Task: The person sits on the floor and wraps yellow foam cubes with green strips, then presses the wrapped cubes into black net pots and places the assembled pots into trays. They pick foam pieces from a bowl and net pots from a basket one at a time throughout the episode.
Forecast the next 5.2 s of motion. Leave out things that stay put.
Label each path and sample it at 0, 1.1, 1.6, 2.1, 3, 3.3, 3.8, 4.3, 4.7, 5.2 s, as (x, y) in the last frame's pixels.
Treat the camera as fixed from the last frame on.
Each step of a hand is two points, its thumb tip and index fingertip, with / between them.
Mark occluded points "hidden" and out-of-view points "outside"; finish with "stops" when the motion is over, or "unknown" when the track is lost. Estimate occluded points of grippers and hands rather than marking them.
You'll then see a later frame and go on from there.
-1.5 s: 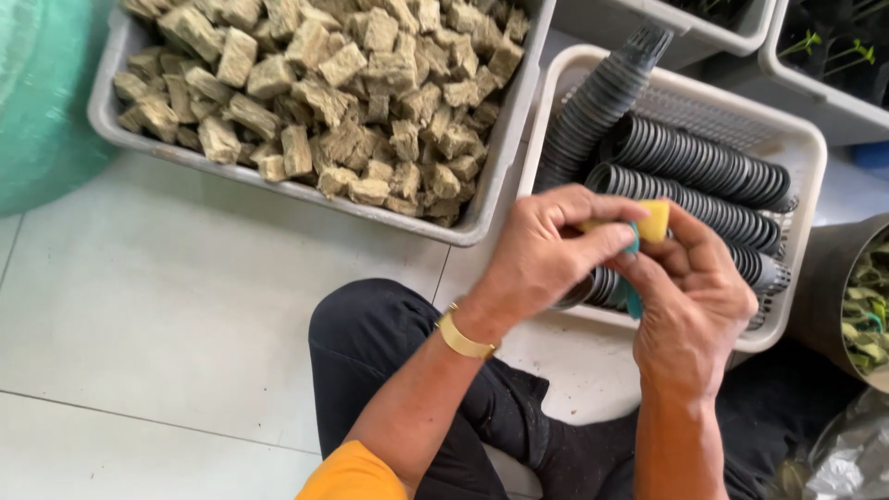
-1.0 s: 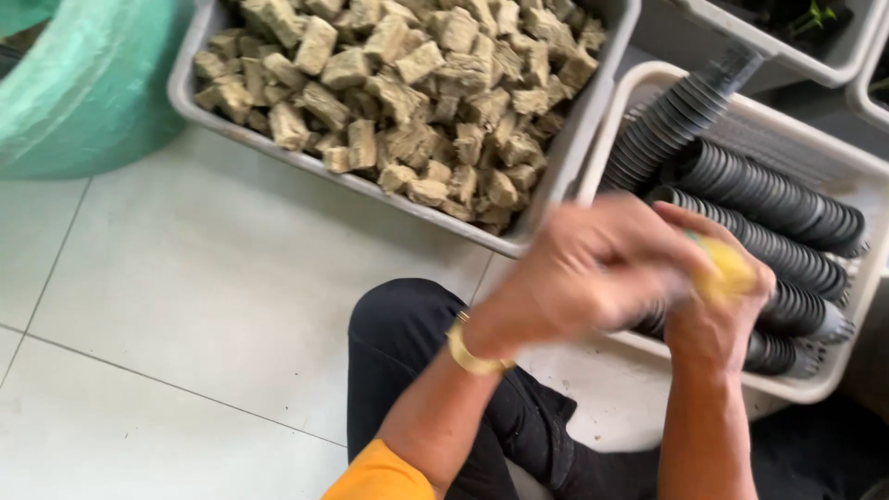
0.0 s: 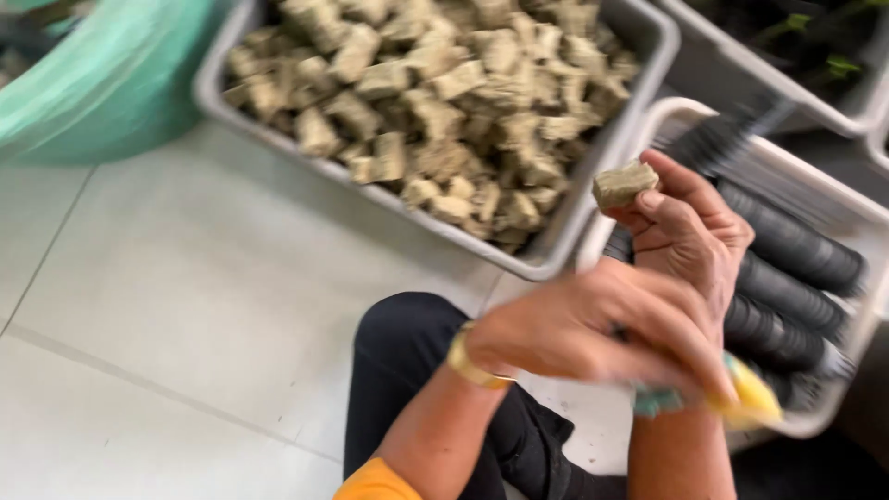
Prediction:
yellow foam strip with teal wick: (742, 394) (759, 325) (768, 299) (757, 308) (740, 344) (752, 348) (755, 356) (740, 358) (743, 380) outside
beige rockwool cube: (624, 185) (771, 373) (767, 353) (741, 331) (759, 343) (776, 349) (783, 344) (758, 344) (748, 366) (863, 492)
left hand: (688, 395)/(703, 391) (737, 372)/(773, 347) (732, 317)/(769, 306) (760, 326)/(799, 293) (738, 355)/(764, 322) (739, 355)/(768, 320) (739, 355)/(766, 328) (741, 366)/(770, 334) (739, 391)/(770, 367) outside
right hand: (656, 193)/(655, 162) (731, 394)/(808, 324) (801, 381)/(792, 352) (764, 356)/(760, 336) (764, 357)/(751, 338) (784, 372)/(804, 370) (778, 366)/(800, 355) (755, 363)/(775, 355) (759, 382)/(807, 370) outside/(888, 490)

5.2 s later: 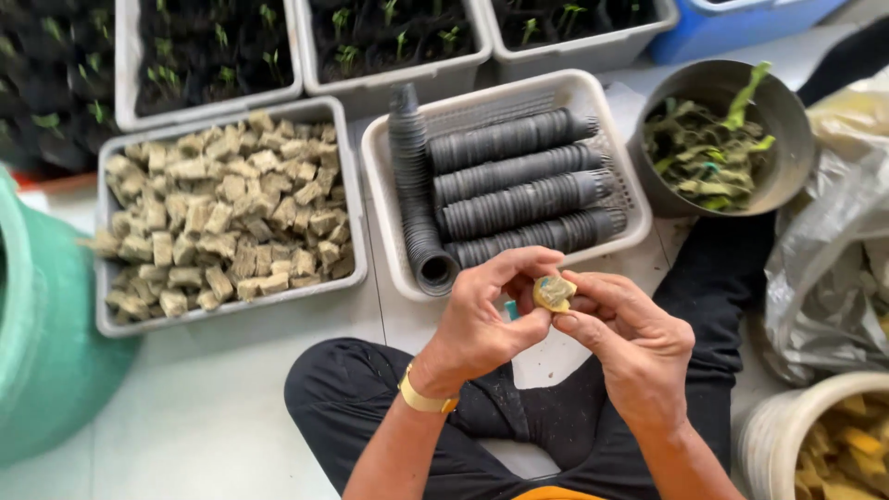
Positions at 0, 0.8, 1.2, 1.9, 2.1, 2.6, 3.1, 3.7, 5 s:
yellow foam strip with teal wick: (551, 301) (726, 351) (688, 370) (518, 354) (547, 369) (762, 417) (682, 413) (620, 389) (614, 389)
beige rockwool cube: (554, 289) (730, 341) (698, 363) (525, 345) (555, 361) (766, 404) (686, 405) (625, 382) (618, 381)
curved brownish-yellow foam strip: hidden outside outside outside outside (822, 465) outside (858, 414) (858, 414)
left hand: (550, 311)/(558, 260) (719, 365)/(729, 341) (692, 383)/(688, 361) (522, 366)/(524, 355) (552, 384)/(556, 365) (764, 426)/(780, 426) (685, 432)/(697, 416) (621, 403)/(632, 391) (615, 407)/(627, 393)
right hand: (567, 316)/(573, 274) (756, 374)/(762, 355) outside outside outside (885, 496)/(872, 464) outside outside outside

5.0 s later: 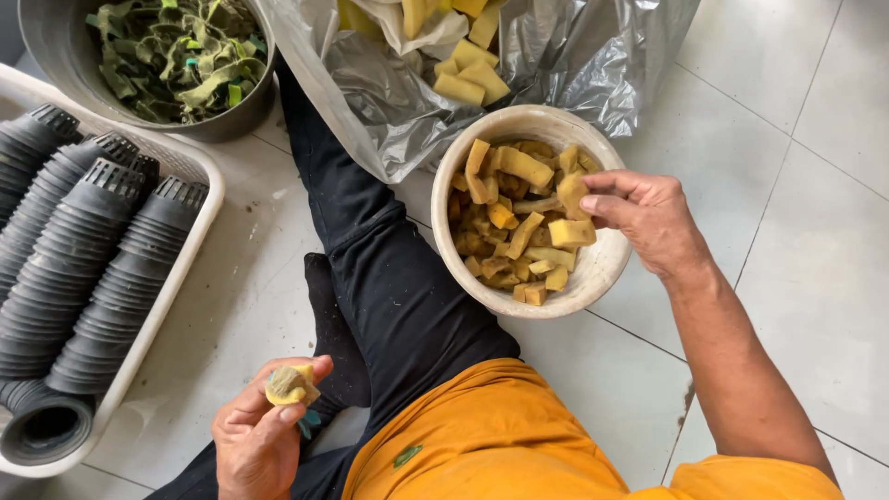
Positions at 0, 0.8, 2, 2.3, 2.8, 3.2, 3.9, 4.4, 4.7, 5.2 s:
yellow foam strip with teal wick: (286, 392) (298, 395) (323, 384) (350, 372) (349, 391) (347, 385) (332, 392) (297, 380) (300, 381) (316, 360)
beige rockwool cube: (285, 381) (295, 382) (327, 370) (354, 355) (354, 377) (355, 372) (345, 383) (300, 365) (302, 365) (315, 347)
short yellow foam piece: (571, 232) (523, 229) (514, 235) stops
long yellow foam strip: hidden hidden (537, 229) (374, 323) (367, 354) (375, 371) (358, 375) (343, 370) (338, 371) (318, 364)
left hand: (297, 408)/(308, 375) (306, 409)/(315, 375) (327, 401)/(347, 372) (357, 391)/(367, 363) (352, 407)/(359, 383) (357, 402)/(351, 379) (347, 412)/(324, 374) (313, 387)/(294, 365) (316, 383)/(296, 376) (313, 378)/(284, 369)
right hand: (586, 204)/(577, 184) (538, 247)/(538, 236) (565, 245)/(556, 233) (408, 327)/(393, 306) (395, 365)/(366, 349) (378, 396)/(355, 366) (363, 408)/(344, 379) (356, 390)/(351, 370) (350, 383)/(342, 367) (349, 359)/(338, 353)

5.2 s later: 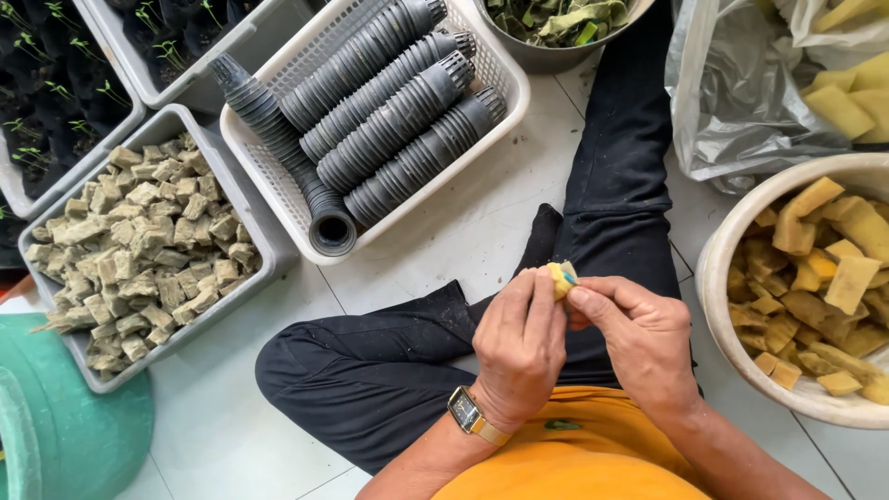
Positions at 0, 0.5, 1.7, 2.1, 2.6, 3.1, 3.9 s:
yellow foam strip with teal wick: (560, 281) (554, 285) (537, 275) (522, 271) (475, 292) (465, 294) (463, 296)
beige rockwool cube: (565, 269) (555, 272) (552, 263) (534, 263) (492, 279) (476, 283) (472, 285)
long yellow foam strip: (560, 285) (557, 293) (540, 275) (524, 272) (477, 293) (467, 294) (465, 298)
black plastic net pot: (332, 232) (332, 232) (349, 240) (344, 242) (442, 305) (448, 301) (457, 288)
left hand: (557, 293)/(544, 271) (552, 306)/(543, 293) (335, 239)/(329, 238) (327, 245)/(324, 243) (422, 298)/(419, 293) (429, 297)/(426, 293) (440, 294)/(436, 290)
right hand: (580, 297)/(570, 286) (583, 284)/(572, 267) (556, 284)/(556, 248) (545, 281)/(544, 255) (499, 298)/(496, 274) (484, 301)/(480, 271) (479, 301)/(474, 276)

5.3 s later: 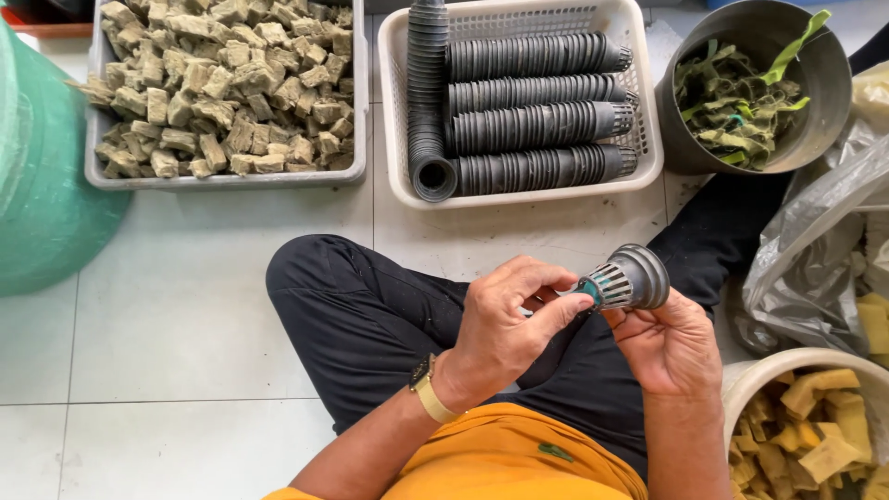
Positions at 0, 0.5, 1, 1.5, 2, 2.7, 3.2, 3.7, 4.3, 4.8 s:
yellow foam strip with teal wick: (594, 290) (589, 294) (594, 281) (588, 298) (599, 299) (596, 299) (633, 292) (594, 292) (595, 293) (579, 294)
beige rockwool cube: hidden hidden hidden (611, 297) (622, 297) (614, 297) (649, 296) (657, 279) (646, 286) (636, 291)
long yellow foam strip: hidden hidden hidden (591, 300) (602, 300) (597, 300) (637, 292) hidden hidden hidden
black plastic net pot: (626, 279) (627, 281) (618, 277) (570, 297) (578, 295) (556, 289) (596, 295) (618, 293) (622, 294) (601, 296)
left hand: (585, 303)/(575, 281) (584, 298)/(579, 284) (578, 292)/(578, 278) (534, 273)/(557, 270) (541, 291)/(556, 267) (522, 284)/(536, 257) (559, 302)/(565, 272) (548, 304)/(552, 296) (572, 303)/(574, 288) (556, 294)/(565, 291)
right hand: (656, 285)/(635, 273) (661, 286)/(636, 274) (655, 290)/(634, 274) (602, 313)/(619, 286) (612, 318)/(629, 289) (605, 316)/(631, 290) (630, 315)/(644, 286) (648, 307)/(635, 284) (652, 308)/(633, 280) (630, 308)/(624, 280)

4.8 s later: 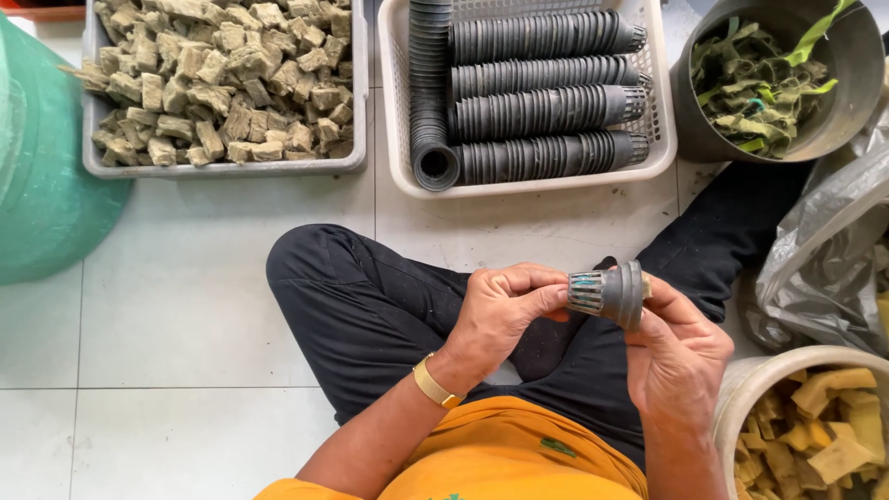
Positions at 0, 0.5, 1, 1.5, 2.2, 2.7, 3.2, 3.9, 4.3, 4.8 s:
yellow foam strip with teal wick: (586, 290) (576, 289) (584, 286) (582, 300) (585, 287) hidden hidden (529, 290) (540, 297) hidden
beige rockwool cube: (646, 289) (639, 287) (632, 285) (586, 299) (563, 298) (547, 298) (552, 303) (529, 285) (539, 292) (558, 299)
long yellow foam strip: hidden hidden (624, 286) (608, 287) (587, 288) hidden hidden hidden hidden hidden
black plastic net pot: (608, 293) (628, 289) (598, 287) (581, 305) (600, 293) (555, 302) (557, 308) (532, 291) (548, 298) (565, 306)
left hand: (562, 290)/(571, 286) (532, 267)/(560, 265) (536, 295)/(527, 255) (563, 315)/(582, 273) (550, 296)/(556, 282) (552, 311)/(564, 269) (552, 311)/(568, 275) (553, 327)/(555, 276) (556, 332)/(566, 280) (565, 318)/(582, 276)
right hand: (639, 307)/(634, 276) (665, 305)/(659, 277) (626, 305)/(640, 275) (582, 311)/(590, 295) (608, 296)/(598, 287) (564, 308)/(570, 288) (557, 320)/(569, 298) (575, 340)/(583, 298) (559, 346)/(563, 296) (586, 335)/(565, 302)

